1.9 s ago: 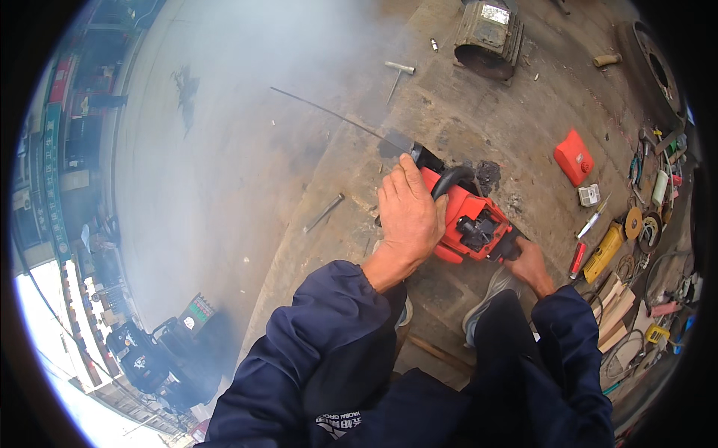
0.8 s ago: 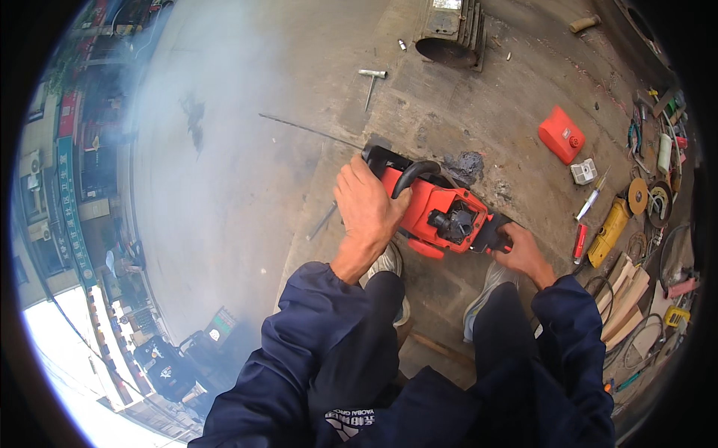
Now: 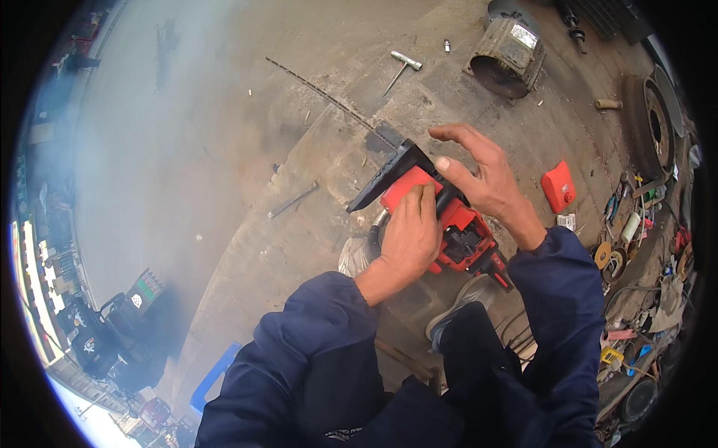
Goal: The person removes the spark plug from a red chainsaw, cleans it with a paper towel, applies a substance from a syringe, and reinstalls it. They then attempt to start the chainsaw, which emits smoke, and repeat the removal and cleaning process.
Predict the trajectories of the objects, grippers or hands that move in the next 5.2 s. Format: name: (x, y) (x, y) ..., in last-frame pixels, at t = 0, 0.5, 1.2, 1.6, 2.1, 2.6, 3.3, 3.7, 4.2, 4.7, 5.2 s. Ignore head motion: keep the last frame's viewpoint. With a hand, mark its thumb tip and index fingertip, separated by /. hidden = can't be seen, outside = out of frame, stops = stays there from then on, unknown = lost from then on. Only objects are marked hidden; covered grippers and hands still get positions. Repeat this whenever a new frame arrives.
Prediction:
red chainsaw: (440, 218) (418, 207) (408, 198) (411, 204) (437, 214) (441, 221) (433, 217) (432, 215) (436, 217) (433, 216) (439, 218)
left hand: (438, 227)/(433, 190) (448, 228)/(430, 205) (441, 233)/(442, 227) (448, 230)/(434, 212) (453, 214)/(431, 209) (444, 197)/(423, 197) (439, 195)/(416, 196) (433, 195)/(412, 195) (434, 196)/(414, 193) (431, 195)/(411, 193) (436, 198)/(417, 202)
right hand: (443, 166)/(441, 138) (413, 167)/(418, 178) (424, 183)/(423, 186) (397, 168)/(403, 167) (520, 257)/(521, 256) (474, 278)/(474, 272) (460, 263)/(456, 263) (461, 264)/(456, 264) (486, 242)/(487, 239) (484, 241)/(484, 236) (480, 262)/(480, 256)

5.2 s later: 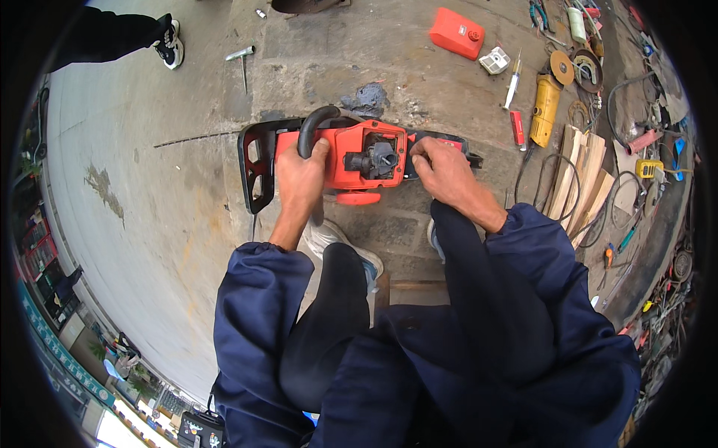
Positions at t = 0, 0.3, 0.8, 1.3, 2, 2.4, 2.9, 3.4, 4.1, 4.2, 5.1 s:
red chainsaw: (342, 155) (344, 155) (349, 158) (348, 156) (359, 156) (350, 150) (331, 138) (329, 135) (365, 155) (358, 152) (358, 154)
left hand: (324, 142)/(316, 156) (327, 145)/(321, 156) (337, 146)/(339, 165) (338, 159)/(339, 171) (350, 159)/(348, 168) (351, 163)/(350, 170) (343, 155)/(343, 163) (344, 152)/(341, 160) (350, 155)/(348, 165) (352, 155)/(350, 164) (342, 155)/(341, 164)
right hand: (416, 162)/(415, 156) (377, 226)/(359, 197) (355, 234)/(357, 206) (338, 219)/(355, 215) (365, 224)/(376, 218) (343, 223)/(357, 216) (536, 366)/(556, 352) (420, 303)/(433, 295) (366, 232)/(370, 217) (354, 227)/(358, 213) (378, 235)/(375, 215)

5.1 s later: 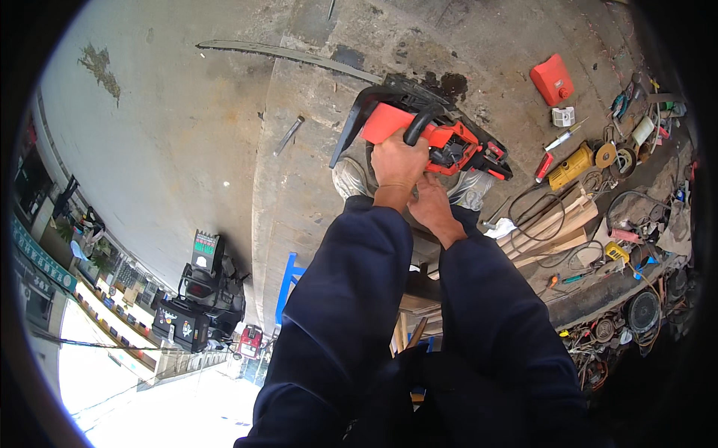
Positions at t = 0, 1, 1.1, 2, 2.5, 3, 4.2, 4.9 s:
red chainsaw: (424, 136) (413, 137) (412, 134) (408, 112) (408, 115) (414, 117) stops
T-shaped socket wrench with flat screwdriver tip: (494, 217) (494, 217) (494, 217) (494, 217) (494, 217) (494, 217) (494, 217) (513, 218)
left hand: (415, 137)/(408, 140) (396, 130)/(389, 143) (398, 129)/(392, 142) (406, 103)/(394, 116) (399, 103)/(389, 112) (421, 162)/(427, 156) (430, 142)/(426, 131) (441, 176)/(442, 164)
right hand: (407, 197)/(410, 178) (423, 170)/(438, 164) (422, 167)/(438, 162) (415, 138)/(433, 133) (418, 147)/(431, 144) (431, 174)/(442, 167) (530, 189)/(529, 191) (502, 222)/(506, 226)

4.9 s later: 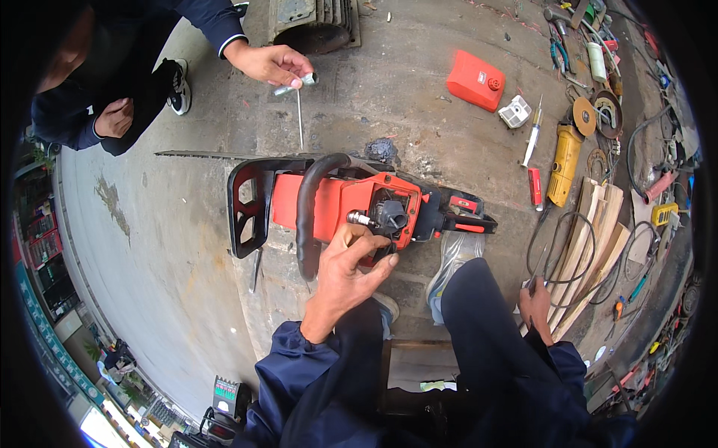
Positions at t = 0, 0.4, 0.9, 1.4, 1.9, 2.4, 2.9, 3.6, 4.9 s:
T-shaped socket wrench with flat screwdriver tip: (536, 272) (459, 184) (392, 187) (389, 182) (382, 192) (381, 210) (413, 209) (452, 209) (447, 210)
right hand: (526, 285)/(532, 287) (454, 197)/(452, 199) (389, 200)/(390, 196) (381, 194)/(384, 195) (377, 136)/(373, 155) (382, 124)/(394, 153) (319, 239)/(346, 238) (383, 222)/(389, 212) (380, 222)/(387, 214)

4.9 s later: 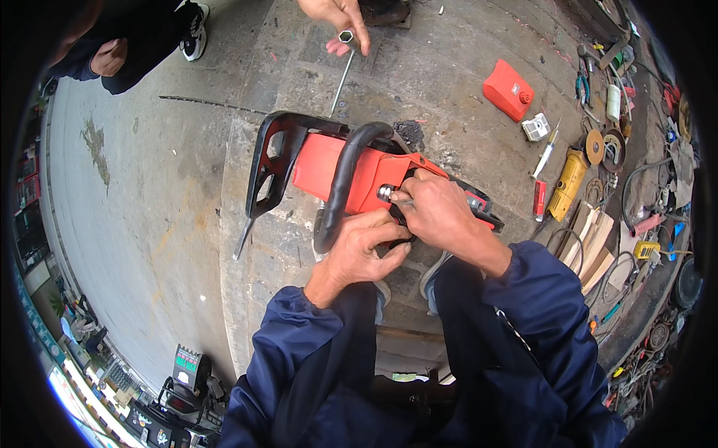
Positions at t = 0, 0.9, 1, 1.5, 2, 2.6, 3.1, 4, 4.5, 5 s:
spark plug: (387, 194) (387, 193) (386, 193) (385, 193) (386, 193) (386, 192) (387, 192) (388, 193) (433, 194) (440, 194)
left hand: (404, 248)/(406, 236) (401, 247)/(406, 235) (400, 248)/(405, 236) (401, 248)/(404, 237) (400, 249)/(404, 236) (400, 249)/(404, 236) (400, 249)/(405, 235) (400, 250)/(406, 236) (403, 238)/(405, 224) (409, 211)/(405, 193)
right hand: (402, 202)/(409, 195) (400, 200)/(410, 194) (399, 202)/(410, 196) (399, 205)/(410, 197) (399, 201)/(412, 196) (396, 202)/(409, 196) (398, 197)/(413, 199) (401, 204)/(411, 198) (433, 207)/(441, 201) (440, 206)/(442, 199)

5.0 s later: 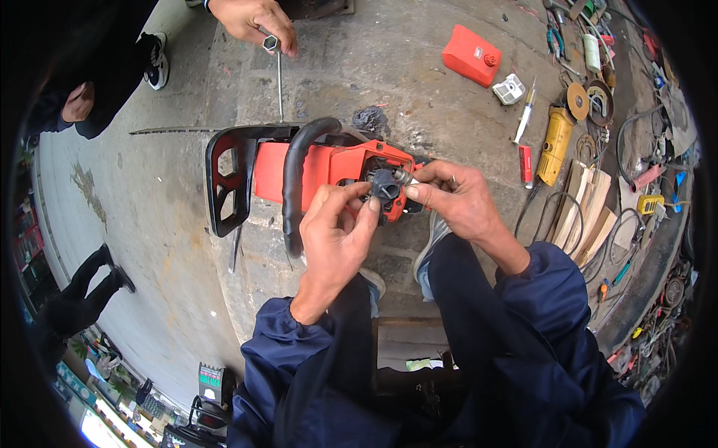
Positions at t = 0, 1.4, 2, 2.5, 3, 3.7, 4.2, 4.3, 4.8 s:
spark plug: (406, 179) (365, 172) (350, 187) (359, 195) (359, 197) (451, 196) (453, 192) (449, 184) (428, 168)
white paper towel: hidden (527, 267) (527, 267) (519, 270) (518, 272) (552, 167) (489, 154) (478, 157) (459, 146)
left hand: (373, 203)/(366, 186) (366, 176)/(362, 167) (350, 193)/(349, 183) (360, 206)/(350, 188) (361, 210)/(354, 195) (442, 205)/(458, 184) (447, 203)/(451, 185) (445, 198)/(446, 181) (421, 172)/(428, 164)
right hand: (406, 192)/(410, 184) (482, 210)/(485, 214) (532, 250)/(531, 253) (518, 268)/(523, 260) (518, 271)/(522, 269) (532, 196)/(542, 191) (492, 184)/(488, 174) (483, 178)/(478, 168) (460, 175)/(453, 155)

